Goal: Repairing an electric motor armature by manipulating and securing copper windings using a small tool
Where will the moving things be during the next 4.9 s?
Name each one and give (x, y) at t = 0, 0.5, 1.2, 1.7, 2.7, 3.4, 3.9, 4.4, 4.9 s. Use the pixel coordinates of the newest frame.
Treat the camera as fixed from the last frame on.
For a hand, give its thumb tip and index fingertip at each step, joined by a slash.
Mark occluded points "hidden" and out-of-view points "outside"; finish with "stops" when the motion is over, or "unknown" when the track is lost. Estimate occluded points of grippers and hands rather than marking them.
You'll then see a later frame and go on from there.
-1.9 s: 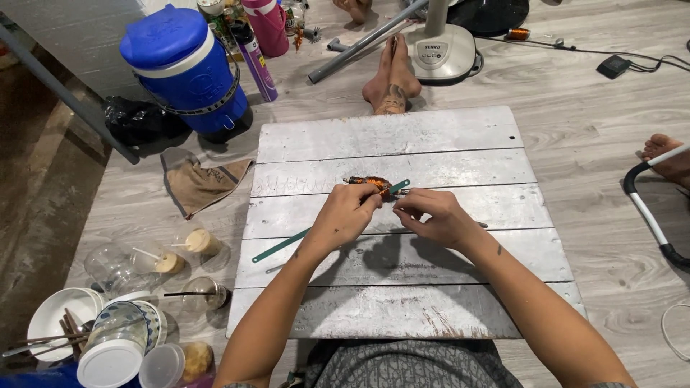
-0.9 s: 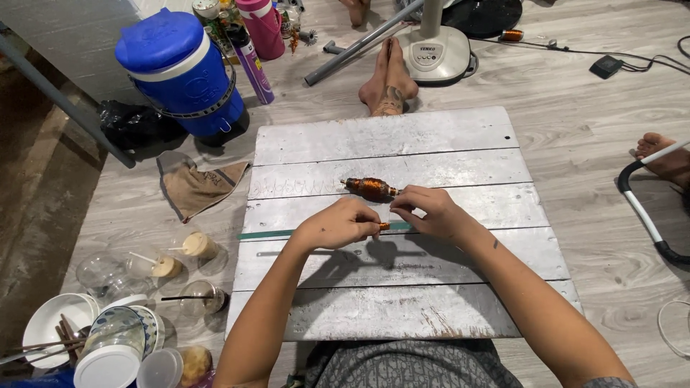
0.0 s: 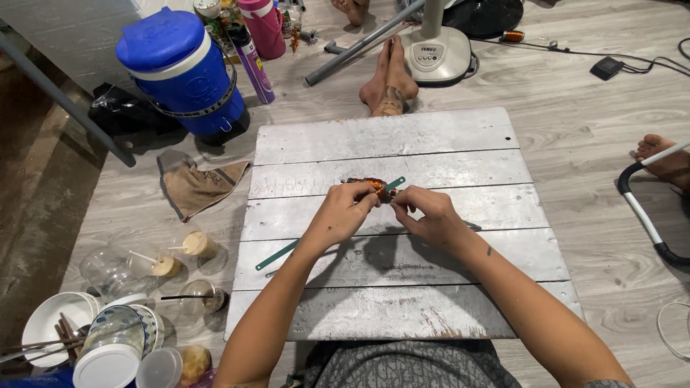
green hacksaw blade with copper wire: (330, 224) (334, 221) (328, 234) (322, 231) (302, 168) (338, 217) (339, 218) (331, 233) (332, 225)
thin gray metal strip with copper wire: (472, 226) (472, 226) (472, 226) (472, 226) (446, 202) (483, 194) (489, 221) stops
left hand: (371, 196)/(377, 208) (375, 193)/(379, 204) (374, 229)/(378, 244) (376, 203)/(380, 207) (310, 152)/(317, 165) (393, 203)/(392, 207) (393, 210)/(387, 210) (390, 244)/(391, 246) (371, 206)/(380, 211)
right hand: (394, 204)/(394, 204) (395, 201)/(393, 200) (402, 212)/(399, 209) (395, 214)/(394, 215) (421, 203)/(420, 201) (472, 189)/(479, 187) (403, 213)/(399, 215) (405, 226)/(402, 225) (399, 217)/(396, 218)

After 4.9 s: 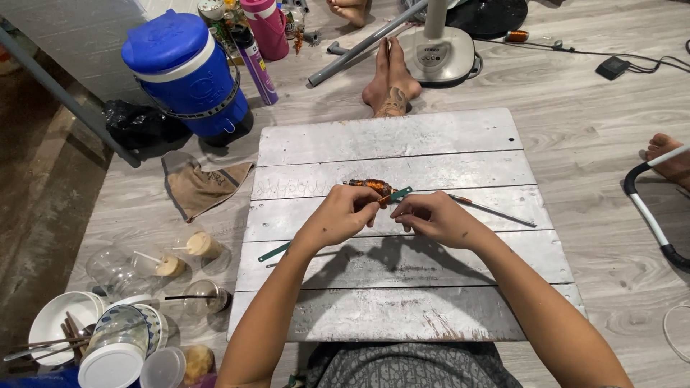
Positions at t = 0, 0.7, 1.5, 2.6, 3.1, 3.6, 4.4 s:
green hacksaw blade with copper wire: (334, 225) (334, 229) (337, 230) (340, 227) (327, 233) (332, 229) (261, 153)
thin gray metal strip with copper wire: (493, 211) (493, 211) (493, 211) (493, 211) (493, 211) (493, 211) (463, 202)
left hand: (373, 207)/(381, 212) (376, 201)/(381, 210) (379, 207)/(380, 217) (377, 209)/(378, 224) (373, 211)/(380, 222) (382, 196)/(387, 202) (268, 137)/(277, 146)
right hand: (401, 218)/(397, 219) (404, 214)/(399, 214) (400, 220)/(398, 217) (401, 214)/(394, 210) (398, 219)/(399, 215) (398, 215)/(396, 215) (437, 203)/(422, 193)

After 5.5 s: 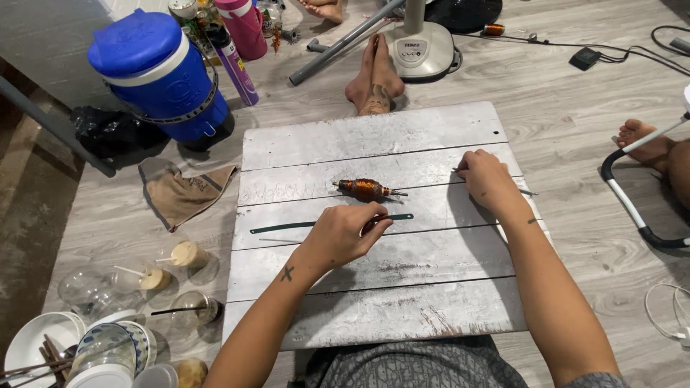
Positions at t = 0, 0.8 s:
thin gray metal strip with copper wire: (495, 182) (471, 197)
left hand: (388, 221)/(386, 216) (377, 214)/(375, 204)
right hand: (465, 174)/(463, 169) (386, 211)/(382, 213)

